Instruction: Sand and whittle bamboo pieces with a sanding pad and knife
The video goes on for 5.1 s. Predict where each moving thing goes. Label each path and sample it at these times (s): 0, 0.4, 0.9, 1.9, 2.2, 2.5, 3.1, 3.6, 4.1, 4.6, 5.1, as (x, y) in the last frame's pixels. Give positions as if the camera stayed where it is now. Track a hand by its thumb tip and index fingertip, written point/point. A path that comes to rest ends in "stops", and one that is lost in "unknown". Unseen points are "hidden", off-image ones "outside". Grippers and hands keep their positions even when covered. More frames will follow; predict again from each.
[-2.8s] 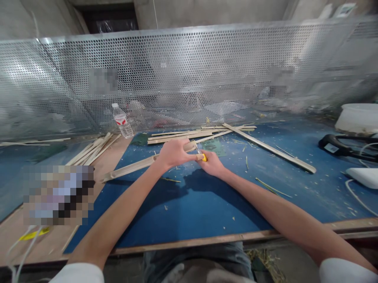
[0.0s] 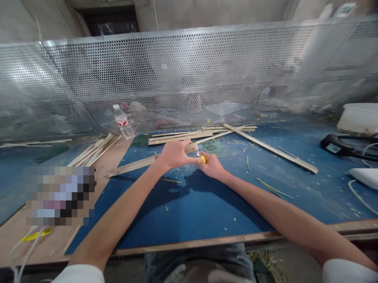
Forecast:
right hand: (198, 162)/(199, 163) (196, 163)/(197, 163) (197, 162)/(198, 162) (194, 155)/(198, 161) (196, 160)/(200, 162) (197, 159)/(200, 162) (198, 160)/(202, 163) (198, 158)/(200, 161) (199, 161)/(203, 163) (199, 162)/(202, 163) (196, 161)/(198, 163)

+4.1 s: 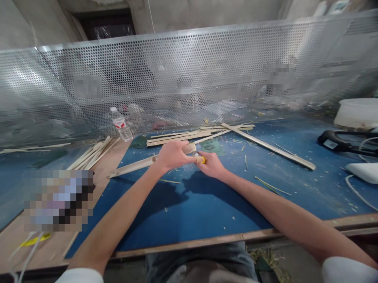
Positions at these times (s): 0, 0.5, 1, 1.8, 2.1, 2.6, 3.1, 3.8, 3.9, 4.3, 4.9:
long green bamboo strip with pale inner side: (149, 162) (148, 164) (146, 165) (147, 164) (148, 163) (147, 165) (148, 164) (148, 165) (147, 167) (145, 170) (144, 166)
yellow utility knife: (202, 159) (201, 159) (200, 159) (202, 158) (202, 159) (201, 158) (202, 160) (205, 151) (207, 150) (207, 152) (203, 155)
left hand: (198, 157)/(181, 155) (198, 158)/(182, 155) (199, 160)/(182, 154) (198, 159)/(181, 154) (198, 160)/(183, 156) (200, 160)/(182, 156) (199, 160)/(181, 155) (197, 158)/(187, 157) (193, 159)/(189, 159) (193, 160)/(189, 163) (193, 152)/(189, 153)
right hand: (197, 161)/(201, 163) (197, 162)/(200, 163) (193, 162)/(196, 163) (194, 160)/(199, 163) (195, 162)/(199, 164) (195, 161)/(198, 162) (193, 161)/(200, 164) (197, 152)/(202, 157) (197, 150)/(203, 155) (197, 151)/(202, 155) (196, 156)/(203, 158)

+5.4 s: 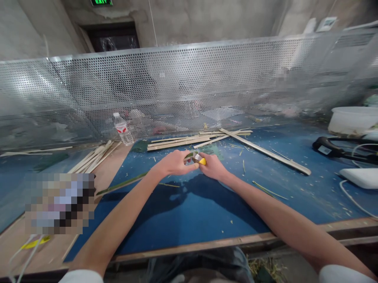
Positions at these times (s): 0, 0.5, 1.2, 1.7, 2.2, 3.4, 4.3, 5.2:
long green bamboo strip with pale inner side: (145, 175) (148, 169) (152, 165) (153, 165) (153, 165) (154, 164) (150, 171) (163, 211)
yellow utility knife: (201, 160) (204, 159) (205, 160) (204, 161) (203, 163) (204, 159) (210, 153) (204, 158)
left hand: (198, 166)/(188, 164) (202, 163)/(187, 163) (202, 163)/(189, 162) (203, 163)/(190, 163) (203, 163)/(190, 164) (202, 160)/(189, 161) (200, 166)/(194, 165) (201, 166)/(196, 168)
right hand: (199, 163)/(199, 164) (201, 162)/(200, 162) (201, 164)/(198, 161) (199, 164)/(196, 163) (197, 164)/(196, 165) (198, 162)/(198, 162) (201, 153)/(205, 157) (202, 159)/(199, 154)

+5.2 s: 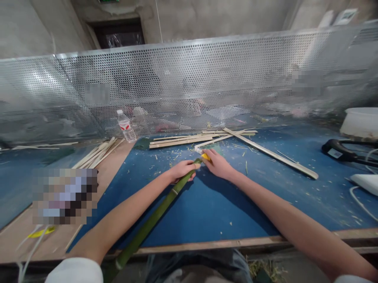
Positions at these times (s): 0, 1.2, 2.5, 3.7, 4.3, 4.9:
yellow utility knife: (206, 157) (203, 168) stops
left hand: (202, 166)/(196, 167) (198, 167)/(193, 172) (193, 165)/(186, 171) (195, 167)/(188, 173) (196, 167)/(191, 170) (194, 164)/(189, 169)
right hand: (203, 159)/(201, 153) (198, 171)/(195, 168) (196, 169)/(197, 167) (197, 170)/(196, 168) (198, 167)/(197, 168) (196, 166)/(199, 169)

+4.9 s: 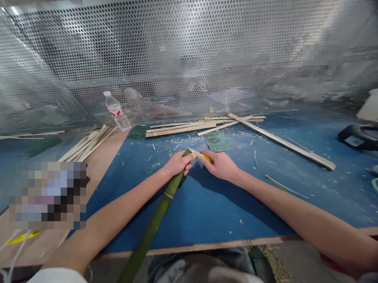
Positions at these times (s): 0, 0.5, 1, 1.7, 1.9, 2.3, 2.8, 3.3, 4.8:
long green bamboo strip with pale inner side: (162, 207) (163, 208) (163, 209) (163, 209) (163, 208) (162, 208) (162, 210) (162, 211) (155, 211)

